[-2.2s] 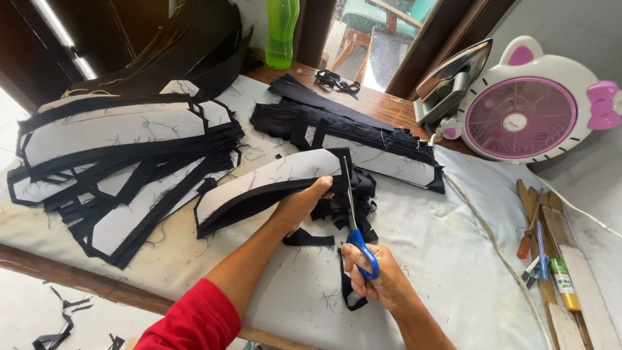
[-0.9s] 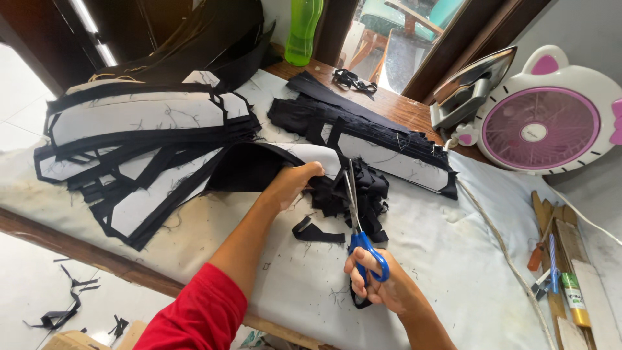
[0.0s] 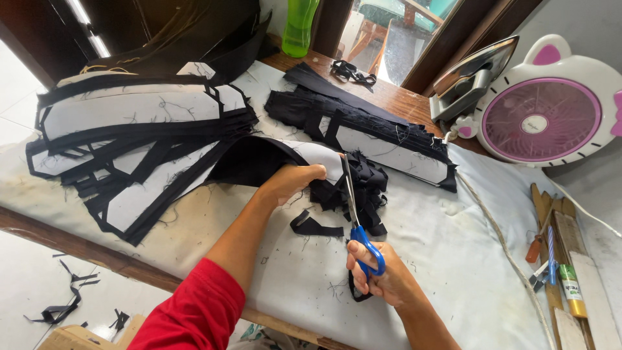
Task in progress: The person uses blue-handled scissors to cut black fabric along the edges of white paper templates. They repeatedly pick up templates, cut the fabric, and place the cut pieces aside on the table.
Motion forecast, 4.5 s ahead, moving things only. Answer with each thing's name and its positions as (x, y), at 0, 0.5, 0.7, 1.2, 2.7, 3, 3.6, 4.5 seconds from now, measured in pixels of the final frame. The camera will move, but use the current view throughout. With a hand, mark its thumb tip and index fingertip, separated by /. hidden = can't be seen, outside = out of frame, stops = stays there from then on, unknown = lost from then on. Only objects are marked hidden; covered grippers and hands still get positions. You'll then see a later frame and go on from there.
black fabric piece with white template: (277, 156) (277, 155) (277, 155) (275, 152) (269, 138) (270, 139) (270, 138) (134, 132)
left hand: (325, 175)/(312, 178) (324, 174)/(307, 176) (323, 174)/(310, 176) (319, 172)/(327, 185) (316, 162)/(303, 162) (317, 163)/(300, 163) (317, 163)/(304, 162) (208, 88)/(230, 96)

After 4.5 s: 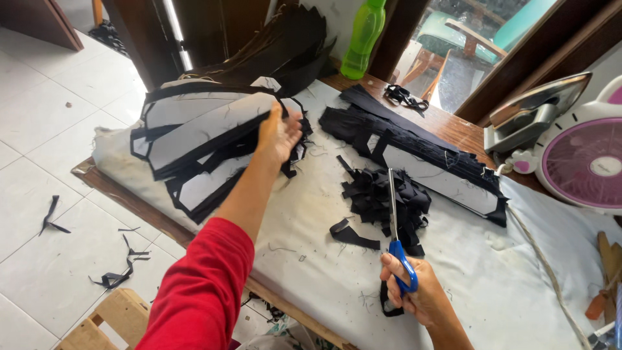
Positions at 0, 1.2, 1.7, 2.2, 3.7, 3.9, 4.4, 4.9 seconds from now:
blue-handled scissors: (396, 241) (484, 249) (474, 234) (485, 228) (402, 239) stops
black fabric piece with white template: (437, 180) (428, 145) (372, 263) (408, 297) (350, 196) (355, 206) stops
left hand: (275, 101)/(292, 110) (417, 80)/(420, 90) (445, 215)/(437, 200) (418, 332)/(420, 331) (382, 186)/(394, 186) (388, 197)/(389, 193) (391, 195)/(394, 187) (389, 201)/(389, 195)
right hand: (382, 255)/(384, 280) (465, 241)/(444, 251) (455, 240)/(435, 243) (449, 240)/(445, 244) (403, 253)/(377, 268) (400, 253)/(376, 269) (399, 252)/(375, 270) (398, 249)/(376, 270)

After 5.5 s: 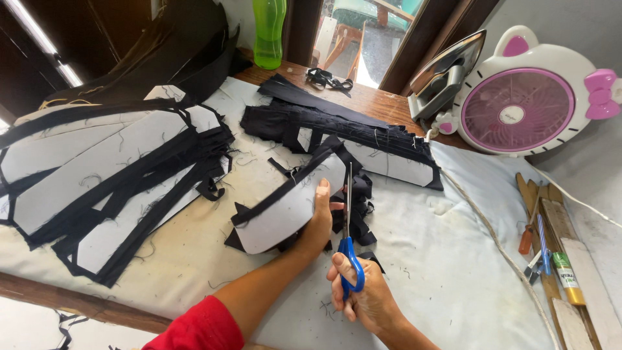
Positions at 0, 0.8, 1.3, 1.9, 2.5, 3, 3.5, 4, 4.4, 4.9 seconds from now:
blue-handled scissors: (347, 239) (353, 232) (350, 236) (354, 231) (355, 232) (361, 228) (361, 232) (394, 217) (403, 215) (339, 242)
black fabric piece with white template: (292, 204) (281, 174) (279, 173) (278, 176) (279, 177) (284, 178) (284, 180) (307, 191) (314, 195) (279, 150)
left hand: (324, 183)/(336, 183) (324, 185)/(328, 199) (322, 184)/(323, 199) (324, 187)/(324, 204) (326, 190)/(326, 207) (331, 197)/(332, 209) (332, 198)/(329, 207) (342, 222)/(342, 231) (363, 232)/(364, 224) (305, 155)/(309, 164)
right hand: (335, 254)/(329, 281) (349, 245)/(337, 271) (340, 249)/(338, 275) (347, 245)/(337, 269) (342, 245)/(339, 272) (353, 239)/(341, 267) (348, 244)/(344, 271) (379, 222)/(368, 235) (378, 225)/(378, 233) (333, 260)/(331, 287)

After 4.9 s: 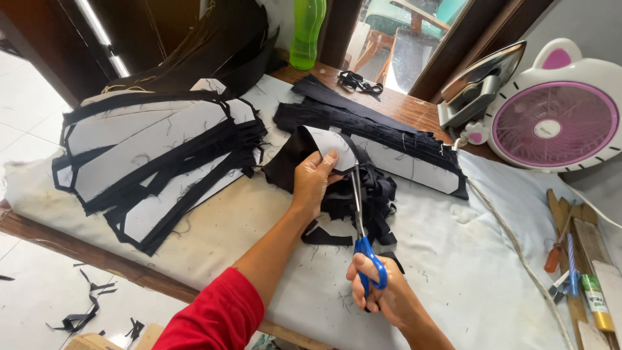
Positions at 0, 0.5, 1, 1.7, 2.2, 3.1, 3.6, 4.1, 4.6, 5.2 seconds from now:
blue-handled scissors: (362, 238) (357, 242) (357, 243) (430, 218) (474, 223) (376, 229) (376, 227) (373, 229) (380, 225) (375, 230)
black fabric piece with white template: (311, 146) (308, 143) (309, 143) (387, 219) (376, 164) (318, 162) (317, 161) (312, 160) (318, 165) (313, 161)
left hand: (335, 153)/(338, 162) (332, 151)/(333, 166) (333, 152)/(330, 169) (344, 210)/(361, 209) (322, 163)/(350, 161) (356, 161)/(359, 164) (354, 162)/(355, 161) (353, 161)/(354, 158) (363, 173)/(364, 172) (356, 171)/(358, 167)
right hand: (355, 255)/(350, 281) (345, 259)/(349, 285) (344, 260)/(348, 284) (431, 220)/(392, 224) (441, 215)/(438, 219) (366, 246)/(356, 263) (366, 244)/(358, 263) (361, 244)/(362, 267) (369, 238)/(365, 263) (360, 245)/(364, 268)

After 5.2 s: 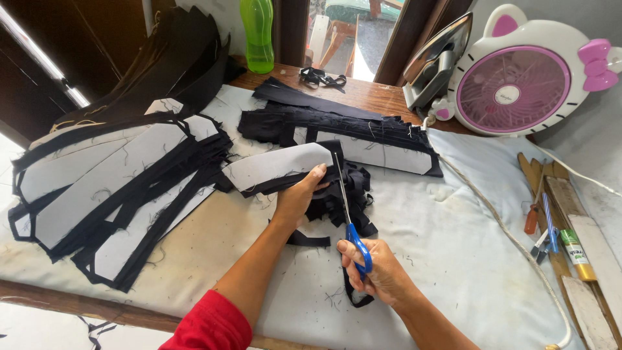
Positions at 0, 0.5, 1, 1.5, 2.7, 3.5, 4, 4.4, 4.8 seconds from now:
black fabric piece with white template: (280, 167) (280, 168) (269, 157) (277, 157) (277, 157) (281, 154) (262, 139) stops
left hand: (324, 170)/(327, 165) (325, 169)/(327, 169) (311, 168)/(312, 174) (320, 181)/(332, 159) (319, 183)/(313, 189) (321, 175)/(319, 183) (299, 163)/(300, 171) (295, 167)/(303, 166) (297, 169)/(305, 166)
right hand: (338, 243)/(346, 266) (338, 243)/(345, 267) (340, 246)/(343, 272) (346, 240)/(349, 266) (342, 245)/(350, 265) (341, 242)/(351, 268) (342, 247)/(350, 275) (343, 253)/(357, 275) (341, 254)/(358, 275)

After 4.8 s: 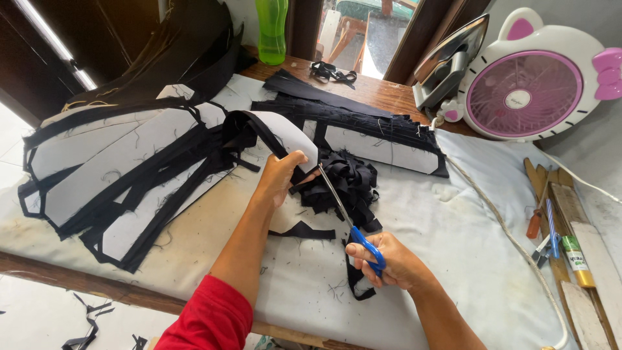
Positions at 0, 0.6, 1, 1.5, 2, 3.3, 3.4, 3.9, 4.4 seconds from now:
blue-handled scissors: (353, 228) (355, 224) (362, 219) (356, 221) (356, 221) (387, 202) (387, 203) (407, 200) (406, 199)
black fabric piece with white template: (270, 130) (270, 128) (266, 86) (115, 114) (126, 120) (131, 156) stops
black fabric piece with white template: (382, 151) (382, 151) (382, 151) (382, 151) (382, 151) (391, 150) (393, 136) (361, 142) (328, 208)
left hand: (306, 160)/(314, 158) (308, 154)/(313, 160) (282, 106)/(284, 91) (96, 152)/(78, 156) (124, 133)/(122, 150) (346, 128)/(335, 123) (326, 103)/(325, 103) (324, 131)/(327, 137) (366, 196)/(362, 202)
right hand: (344, 247)/(361, 268) (347, 242)/(358, 265) (351, 235)/(361, 259) (346, 238)/(356, 260) (344, 239)/(355, 259) (367, 212)/(369, 230) (368, 210)/(368, 229) (391, 198)/(380, 215) (397, 195)/(373, 210)

